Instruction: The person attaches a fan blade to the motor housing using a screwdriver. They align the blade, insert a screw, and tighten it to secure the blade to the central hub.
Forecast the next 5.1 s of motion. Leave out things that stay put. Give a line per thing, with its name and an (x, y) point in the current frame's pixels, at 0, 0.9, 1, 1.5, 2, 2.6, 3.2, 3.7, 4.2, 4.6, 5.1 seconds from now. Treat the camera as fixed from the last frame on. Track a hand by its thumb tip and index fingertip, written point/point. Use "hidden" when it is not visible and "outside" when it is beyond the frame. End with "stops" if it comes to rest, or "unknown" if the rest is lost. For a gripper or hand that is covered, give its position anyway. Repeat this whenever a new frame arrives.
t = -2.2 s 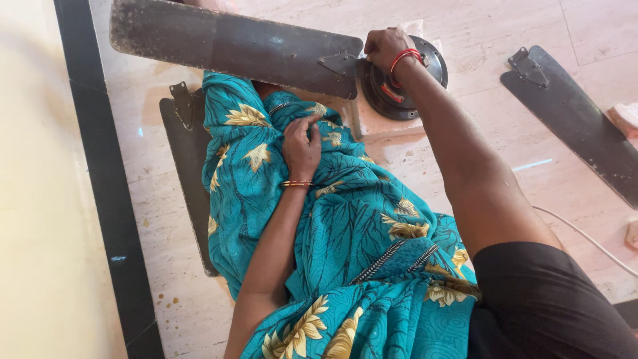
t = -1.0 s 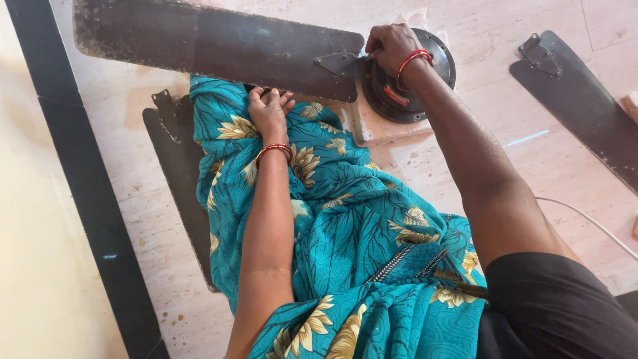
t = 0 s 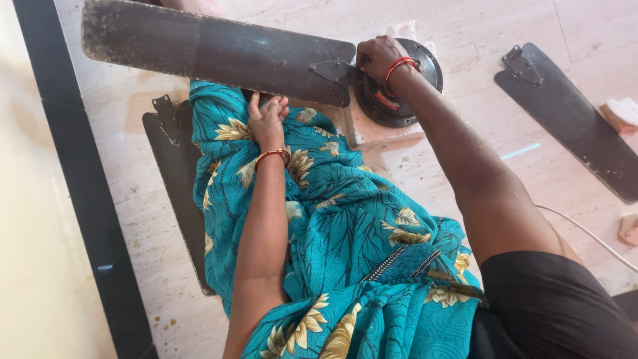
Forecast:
dark metal fan blade: (219, 51) (222, 65) (222, 65) (222, 65) (222, 65) (222, 65) (230, 61) (234, 60) (222, 59) (207, 57) (208, 55)
left hand: (275, 100)/(259, 92) (306, 145)/(304, 132) (306, 145)/(304, 133) (307, 143)/(306, 133) (307, 143)/(306, 134) (320, 137)/(318, 122) (327, 103)/(319, 93) (326, 104)/(319, 92) (320, 102)/(310, 96) stops
right hand: (366, 63)/(362, 63) (352, 64)/(351, 53) (356, 62)/(352, 53) (358, 64)/(354, 62) (354, 65)/(356, 63) (356, 64)/(357, 62) (353, 70)/(358, 61) (363, 45)/(359, 39) (370, 36)/(360, 31) (355, 60)/(353, 42) (351, 61)/(351, 43)

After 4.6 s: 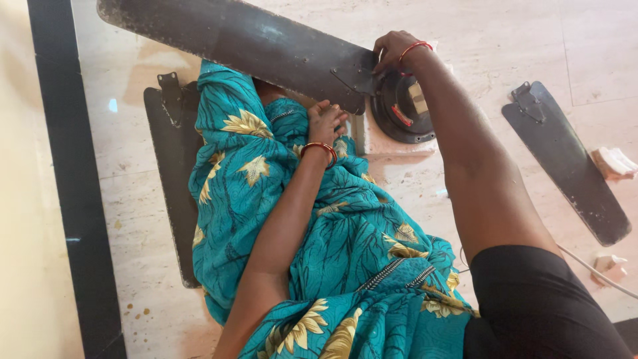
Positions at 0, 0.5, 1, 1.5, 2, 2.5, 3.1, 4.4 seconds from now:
dark metal fan blade: (239, 39) (240, 37) (240, 38) (239, 39) (250, 40) (248, 41) (243, 44) (258, 54)
small metal screw: hidden hidden hidden hidden hidden hidden (379, 55) (375, 73)
left hand: (336, 108)/(326, 103) (336, 107)/(327, 102) (338, 108)/(326, 103) (339, 109)/(329, 104) (325, 103)/(310, 95) (327, 103)/(315, 96) (328, 103)/(314, 97) (329, 103)/(325, 94)
right hand: (377, 74)/(377, 56) (374, 74)/(377, 57) (374, 73)/(374, 51) (375, 70)/(373, 49) (381, 66)/(382, 54) (384, 64)/(384, 56) (383, 54)/(383, 46) (383, 71)/(380, 68)

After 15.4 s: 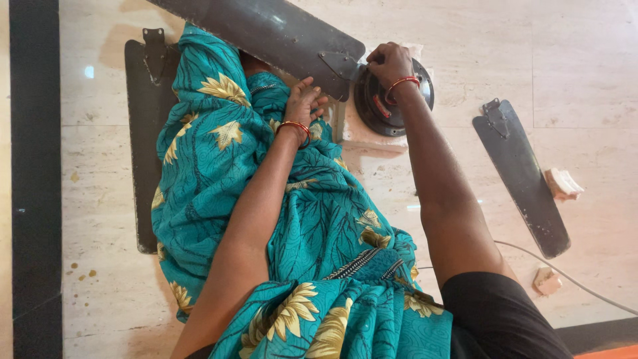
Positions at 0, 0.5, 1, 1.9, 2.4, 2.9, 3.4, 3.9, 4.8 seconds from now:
right hand: (374, 64)/(372, 60) (372, 67)/(371, 58) (370, 68)/(368, 63) (368, 68)/(368, 63) (372, 68)/(367, 67) (368, 68)/(368, 61) (363, 72)/(367, 69) (367, 71)/(365, 69) (369, 68)/(368, 67)

